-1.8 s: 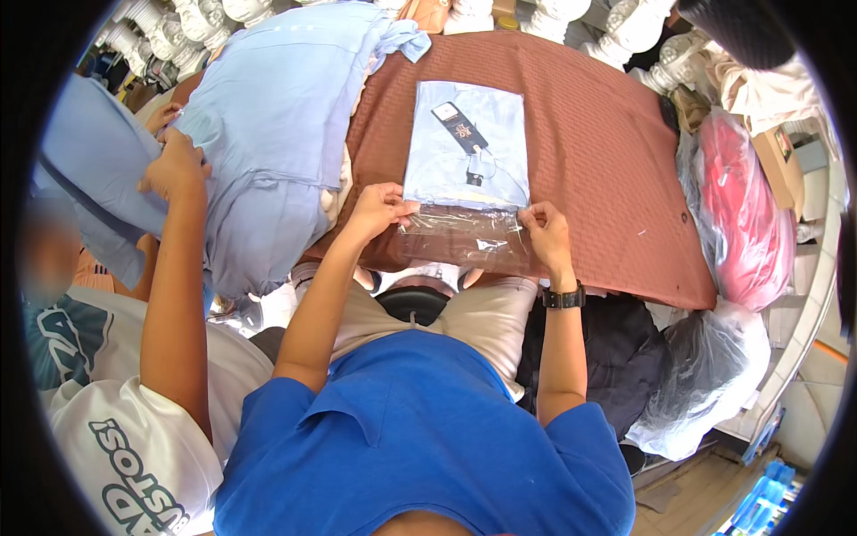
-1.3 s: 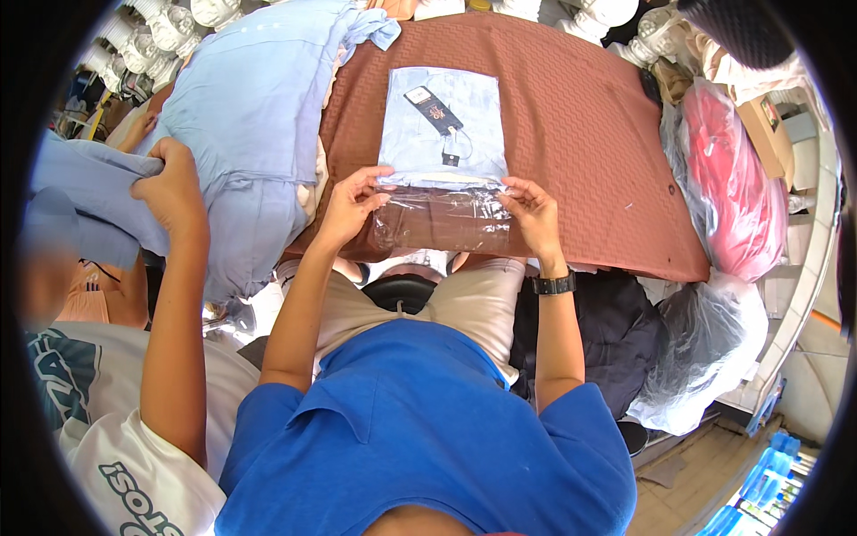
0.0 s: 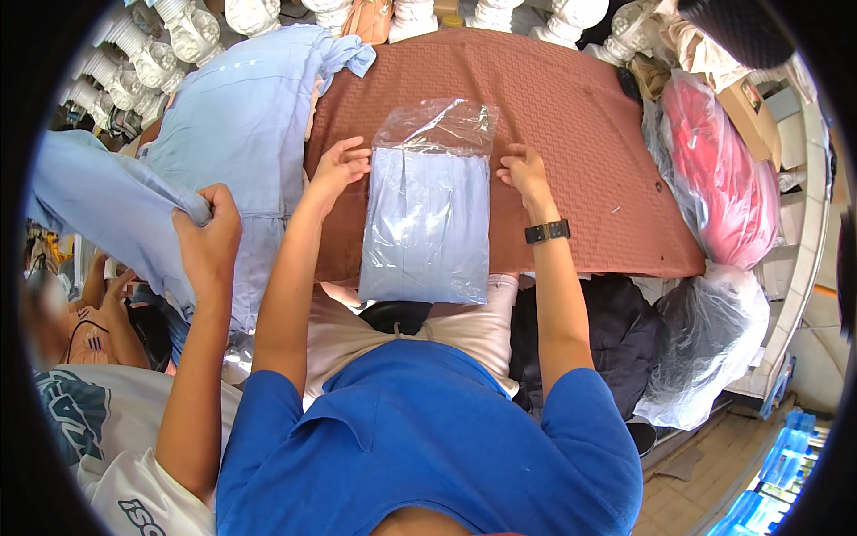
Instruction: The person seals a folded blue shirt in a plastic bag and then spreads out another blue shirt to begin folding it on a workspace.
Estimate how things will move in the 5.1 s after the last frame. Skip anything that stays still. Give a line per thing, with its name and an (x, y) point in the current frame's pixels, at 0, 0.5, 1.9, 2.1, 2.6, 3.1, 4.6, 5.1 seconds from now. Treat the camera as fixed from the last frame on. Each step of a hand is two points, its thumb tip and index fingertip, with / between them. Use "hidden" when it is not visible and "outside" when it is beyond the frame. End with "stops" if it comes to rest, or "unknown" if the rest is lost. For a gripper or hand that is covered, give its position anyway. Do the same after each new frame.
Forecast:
folded blue shirt in clear plastic bag: (427, 218) (426, 219) (451, 145) (480, 144) (483, 137) (467, 156) stops
left hand: (368, 157)/(359, 140) (382, 146)/(379, 139) (532, 189)/(539, 189) (462, 174)/(475, 155) (405, 182)/(401, 172) (535, 241)/(519, 226) (401, 140)/(409, 135) (394, 179)/(397, 182)
right hand: (500, 155)/(511, 149) (481, 152)/(487, 145) (420, 263)/(420, 244) (442, 313)/(436, 297) (492, 223)/(486, 205) (500, 236)/(500, 220) (519, 198)/(519, 203) (516, 195)/(516, 201)

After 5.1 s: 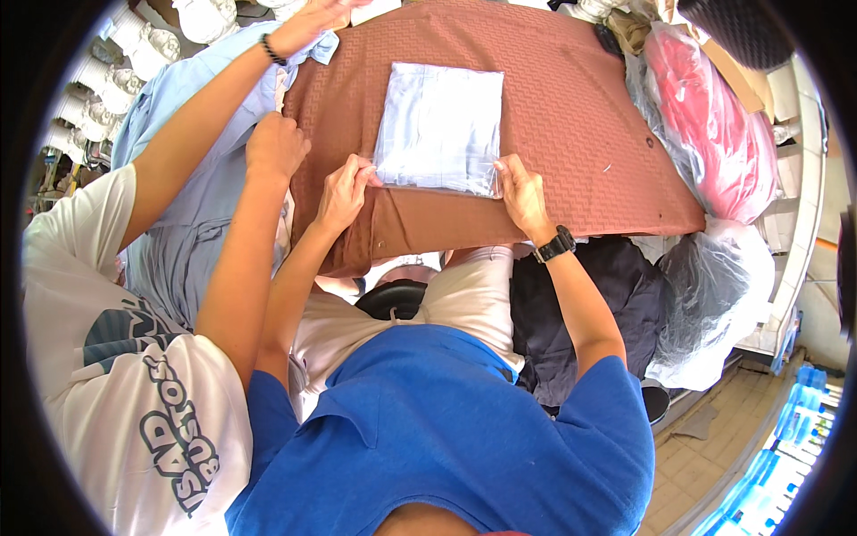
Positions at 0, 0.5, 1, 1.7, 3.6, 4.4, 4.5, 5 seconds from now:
left hand: (371, 162)/(375, 165) (376, 151)/(376, 156) (382, 143)/(377, 154) (441, 133)/(441, 103) stops
right hand: (500, 165)/(501, 170) (496, 149)/(496, 157) (498, 142)/(502, 158) (450, 131)/(455, 101) (451, 131)/(453, 106) unknown

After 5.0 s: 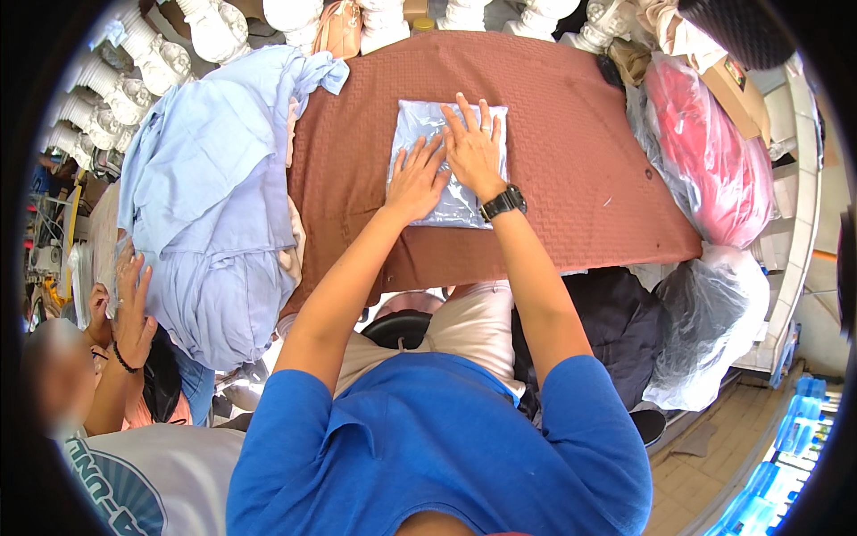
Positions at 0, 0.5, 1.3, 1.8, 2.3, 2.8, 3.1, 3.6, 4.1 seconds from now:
left hand: (445, 170)/(446, 143) (446, 146)/(447, 119) stops

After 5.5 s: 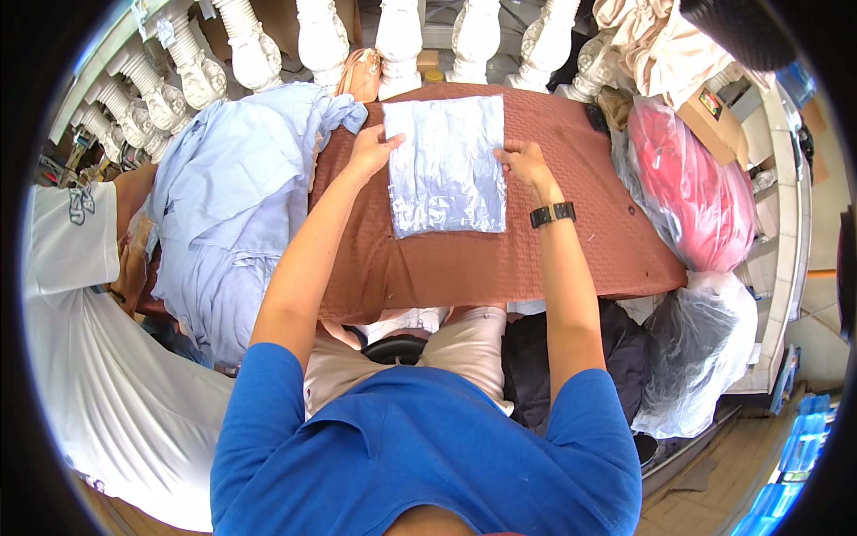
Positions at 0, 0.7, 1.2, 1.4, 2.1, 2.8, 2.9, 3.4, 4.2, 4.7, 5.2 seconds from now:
folded blue shirt in clear plastic bag: (446, 165) (432, 179) (432, 179) (432, 179) (432, 179) (432, 179) (432, 179) (432, 178) (567, 200) (603, 231) (589, 223)
left hand: (403, 134)/(400, 131) (373, 187)/(376, 169) (420, 202)/(417, 176) (368, 196)/(359, 172) unknown
right hand: (496, 153)/(497, 152) (489, 187)/(497, 173) (459, 199)/(469, 178) (510, 207)/(528, 193) unknown

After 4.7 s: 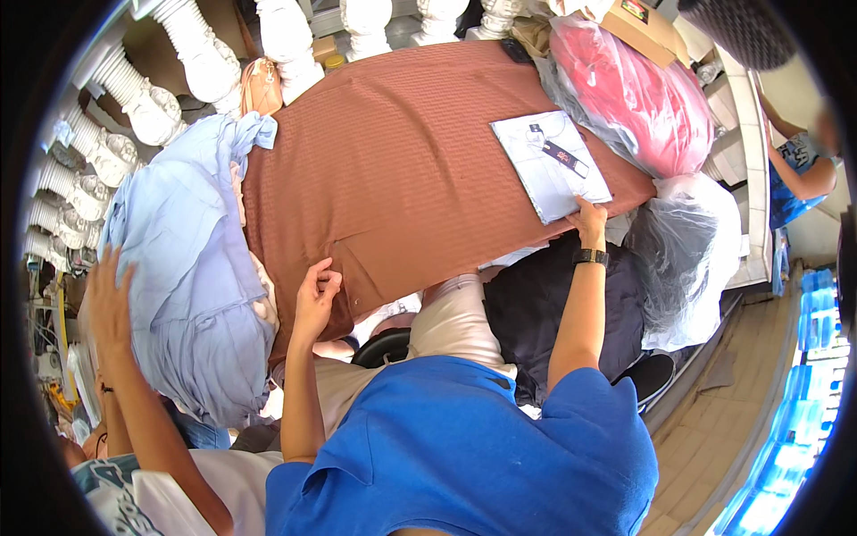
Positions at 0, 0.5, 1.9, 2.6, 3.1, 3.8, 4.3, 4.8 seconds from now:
folded blue shirt in clear plastic bag: (550, 163) (529, 167) stops
loose light blue long-sleeved shirt: (163, 234) (163, 234) (163, 234) (189, 177) (267, 181) (303, 220) (298, 205) (305, 213)
left hand: (336, 278)/(330, 261) (309, 263)/(298, 245) (148, 179)/(135, 158) (146, 241)/(106, 236) (93, 263)/(96, 240) (410, 218)/(392, 203) (348, 213)/(339, 202) (310, 224)/(315, 225)
right hand: (571, 193)/(578, 200) (451, 195)/(463, 173) (161, 338)/(136, 351) (205, 46)/(189, 37) outside (452, 72)/(443, 80) (464, 104)/(463, 90) (479, 152)/(472, 147)

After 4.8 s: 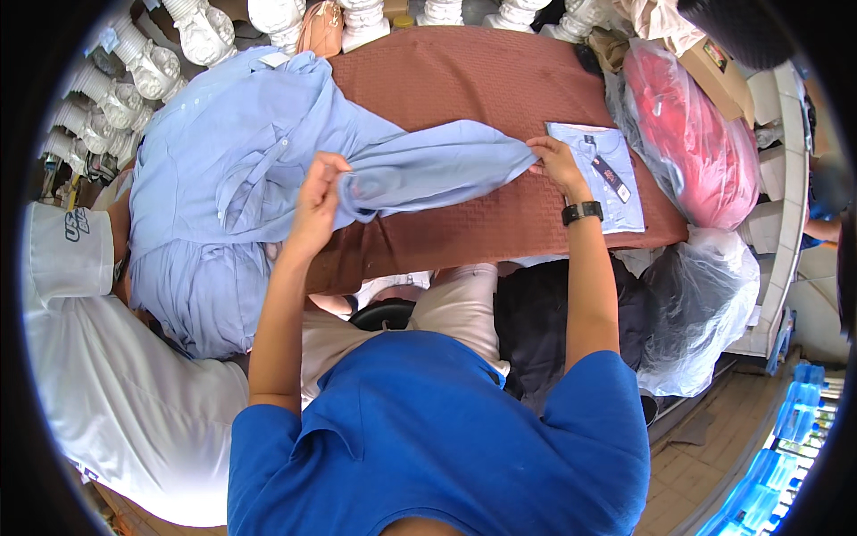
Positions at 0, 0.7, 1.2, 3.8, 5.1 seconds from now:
loose light blue long-sleeved shirt: (341, 161) (323, 184) (281, 182) (296, 106) (455, 142)
left hand: (346, 173)/(351, 176) (315, 225)/(310, 209) (273, 217)/(261, 216) unknown
right hand: (533, 148)/(527, 141) (485, 170)/(489, 156) (530, 93)/(533, 75) outside (580, 138)/(597, 126)

